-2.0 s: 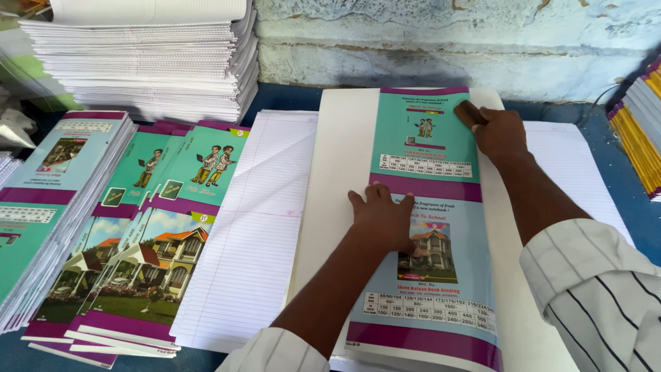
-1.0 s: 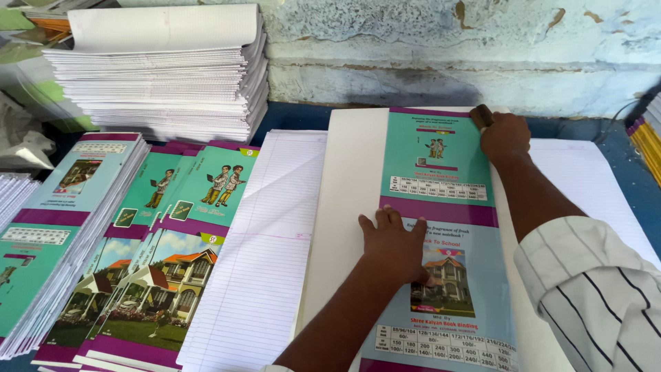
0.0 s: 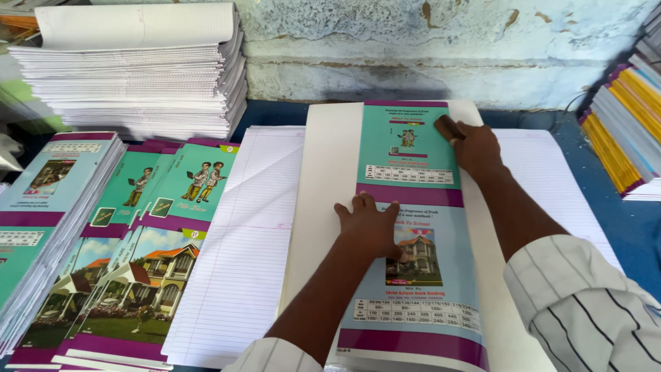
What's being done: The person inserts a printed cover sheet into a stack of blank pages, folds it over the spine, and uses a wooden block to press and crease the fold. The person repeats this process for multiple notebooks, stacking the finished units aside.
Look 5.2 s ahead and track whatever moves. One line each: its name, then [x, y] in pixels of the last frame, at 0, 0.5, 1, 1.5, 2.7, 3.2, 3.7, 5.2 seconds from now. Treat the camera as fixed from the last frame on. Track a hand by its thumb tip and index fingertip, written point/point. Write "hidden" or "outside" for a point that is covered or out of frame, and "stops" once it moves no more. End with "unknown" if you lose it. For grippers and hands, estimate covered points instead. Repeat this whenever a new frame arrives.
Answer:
dark brown wooden block: [455, 135] [455, 153] [454, 164] [451, 177] [460, 213] [461, 217] [461, 218] [472, 266]
left hand: [402, 264]/[392, 203] [407, 260]/[392, 201] [408, 249]/[391, 193] [405, 248]/[389, 204] [406, 249]/[399, 209] [410, 249]/[402, 214] [403, 284]/[399, 221] [403, 288]/[397, 220]
right hand: [453, 142]/[461, 123] [453, 159]/[457, 136] [456, 172]/[455, 151] [456, 184]/[452, 164] [465, 221]/[460, 199] [467, 227]/[457, 203] [467, 228]/[457, 204] [477, 274]/[462, 249]

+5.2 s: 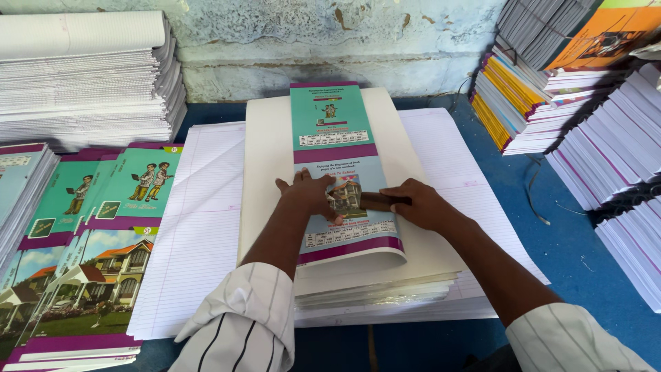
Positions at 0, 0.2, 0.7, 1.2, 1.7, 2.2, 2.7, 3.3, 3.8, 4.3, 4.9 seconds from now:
dark brown wooden block: [390, 204] [391, 209] [398, 224] [398, 240] [403, 252] [404, 257] [424, 209] [465, 217] stops
left hand: [340, 228]/[332, 178] [339, 228]/[332, 179] [341, 228]/[334, 179] [338, 228]/[334, 180] [338, 227]/[334, 180] [339, 227]/[334, 179] [339, 226]/[333, 179] [340, 227]/[333, 180] [341, 228]/[329, 183] [340, 228]/[327, 184] [338, 223]/[327, 197]
right hand: [394, 209]/[382, 192] [396, 216]/[382, 200] [404, 231]/[387, 214] [405, 244]/[388, 231] [411, 255]/[390, 246] [412, 260]/[393, 251] [426, 211]/[416, 192] [465, 215]/[467, 201] [464, 212]/[472, 197] [417, 204]/[422, 191] [384, 225]/[399, 213]

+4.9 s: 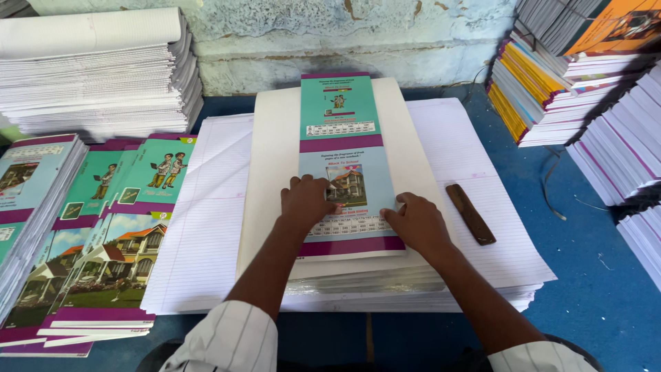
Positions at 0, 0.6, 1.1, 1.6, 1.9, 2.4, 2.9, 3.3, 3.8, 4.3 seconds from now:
folded notebook with teal, blue and purple cover: [343, 155] [344, 156] [343, 155] [339, 156] [337, 156] [313, 128] [279, 136] [257, 137] [240, 152] [221, 159]
left hand: [340, 213]/[330, 188] [345, 209]/[342, 201] [409, 209]/[356, 179] [396, 209]/[374, 197] [388, 197]/[374, 193] [326, 176]/[322, 149] [262, 170]/[250, 136] [213, 178]/[206, 147] [187, 203]/[188, 181] [163, 218]/[163, 195]
right hand: [385, 215]/[401, 204] [396, 203]/[396, 210] [416, 178]/[398, 191] [415, 177]/[389, 195] [412, 180]/[390, 194] stops

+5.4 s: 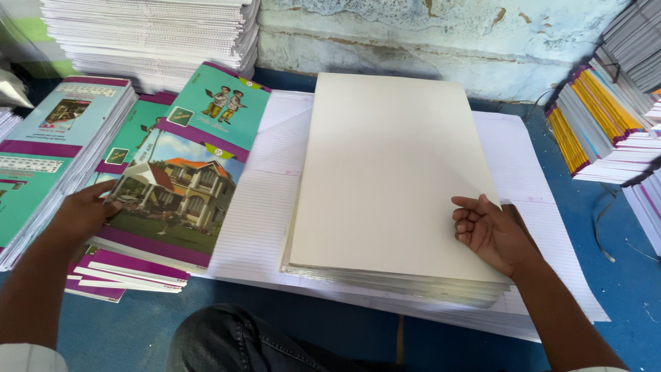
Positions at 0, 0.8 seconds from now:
folded notebook with teal, blue and purple cover: [193, 160] [166, 175]
left hand: [120, 204]/[118, 183] [90, 219]/[84, 201]

